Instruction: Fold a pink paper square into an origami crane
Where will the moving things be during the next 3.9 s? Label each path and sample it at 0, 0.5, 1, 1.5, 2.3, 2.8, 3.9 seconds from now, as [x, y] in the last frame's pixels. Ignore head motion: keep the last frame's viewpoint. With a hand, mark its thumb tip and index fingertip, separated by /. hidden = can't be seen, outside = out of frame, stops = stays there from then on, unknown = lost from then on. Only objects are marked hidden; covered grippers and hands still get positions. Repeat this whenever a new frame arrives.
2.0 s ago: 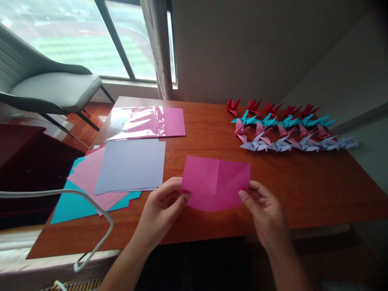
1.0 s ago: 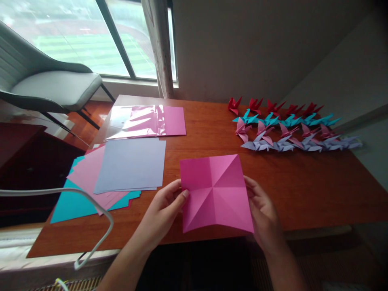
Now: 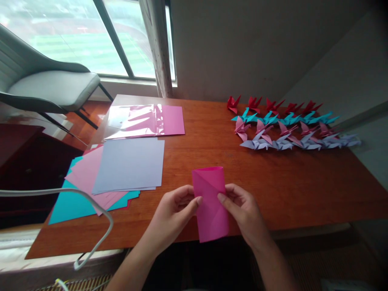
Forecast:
pink origami paper square: [210, 203] [209, 203] [209, 203] [211, 195] [208, 171] stops
left hand: [206, 200]/[207, 200] [202, 194]/[200, 195] [205, 195]/[203, 199] [206, 193]/[204, 195] [200, 193]/[203, 181] [200, 256]/[208, 242] unknown
right hand: [218, 194]/[216, 196] [217, 194]/[215, 200] [218, 192]/[212, 198] [217, 177]/[212, 178] [214, 176]/[206, 166] stops

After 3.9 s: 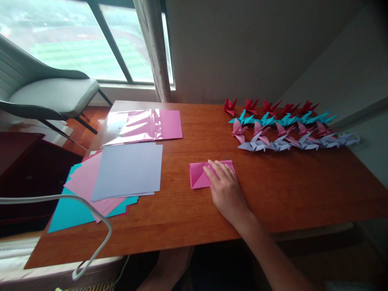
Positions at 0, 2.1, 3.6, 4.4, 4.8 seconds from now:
wooden desk drawer: hidden [193, 250] [191, 255] stops

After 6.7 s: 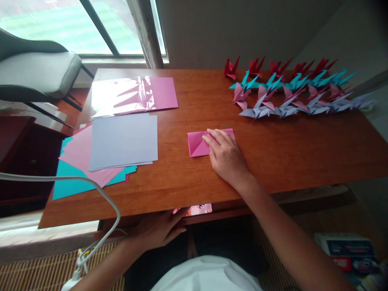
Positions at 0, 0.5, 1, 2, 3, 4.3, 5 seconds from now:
left hand: [181, 227]/[189, 207] [180, 231]/[191, 210] [181, 230]/[187, 208] [186, 238]/[196, 234] [203, 235]/[220, 224] [204, 160]/[202, 141] [187, 130]/[188, 110]
right hand: [212, 147]/[203, 137] [212, 148]/[202, 137] [212, 147]/[202, 137] [212, 148]/[202, 137] [211, 148]/[201, 138] [221, 148]/[219, 133] [220, 137]/[219, 133]

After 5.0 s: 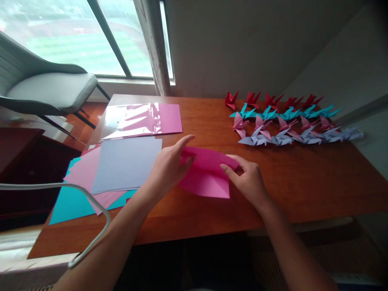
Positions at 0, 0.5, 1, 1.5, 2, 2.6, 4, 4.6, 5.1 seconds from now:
pink origami paper square: [206, 171] [209, 173] [207, 179] [206, 180] [205, 181] [204, 181] [205, 184] stops
left hand: [191, 156]/[192, 137] [205, 173]/[203, 160] [203, 175]/[202, 162] [202, 173]/[197, 148] [203, 172]/[196, 147] [202, 172]/[196, 147] [204, 186]/[207, 168] [208, 192]/[208, 169] [208, 192]/[209, 170]
right hand: [222, 165]/[221, 160] [224, 165]/[224, 157] [222, 168]/[220, 166] [220, 170]/[214, 162] [220, 180]/[209, 166] [219, 185]/[205, 174] [217, 185]/[204, 175] [202, 152]/[201, 151] [198, 147]/[201, 149]

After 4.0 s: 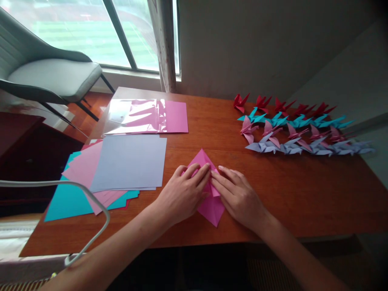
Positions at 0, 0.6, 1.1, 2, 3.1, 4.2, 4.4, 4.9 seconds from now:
left hand: [208, 191]/[211, 172] [212, 198]/[213, 174] [212, 198]/[214, 174] [212, 198]/[214, 175] [212, 198]/[214, 174] [212, 197]/[215, 174] [211, 196]/[214, 174] [209, 195]/[213, 173]
right hand: [221, 190]/[209, 179] [207, 155]/[207, 154] [203, 149]/[206, 152] [213, 166]/[217, 165] [207, 149]/[214, 154] [199, 145]/[209, 146] [205, 143]/[212, 148] [214, 168]/[221, 165]

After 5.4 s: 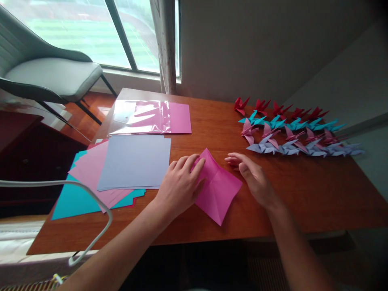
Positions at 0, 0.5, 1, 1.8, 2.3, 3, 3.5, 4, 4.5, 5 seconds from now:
left hand: [205, 177]/[205, 160] [203, 177]/[205, 165] [200, 171]/[195, 156] [195, 168]/[195, 166] [200, 176]/[203, 164] [209, 185]/[204, 161] unknown
right hand: [238, 164]/[229, 157] [233, 169]/[232, 159] [218, 179]/[211, 172] [217, 181]/[210, 170] [211, 173]/[207, 163] [210, 169]/[205, 153] stops

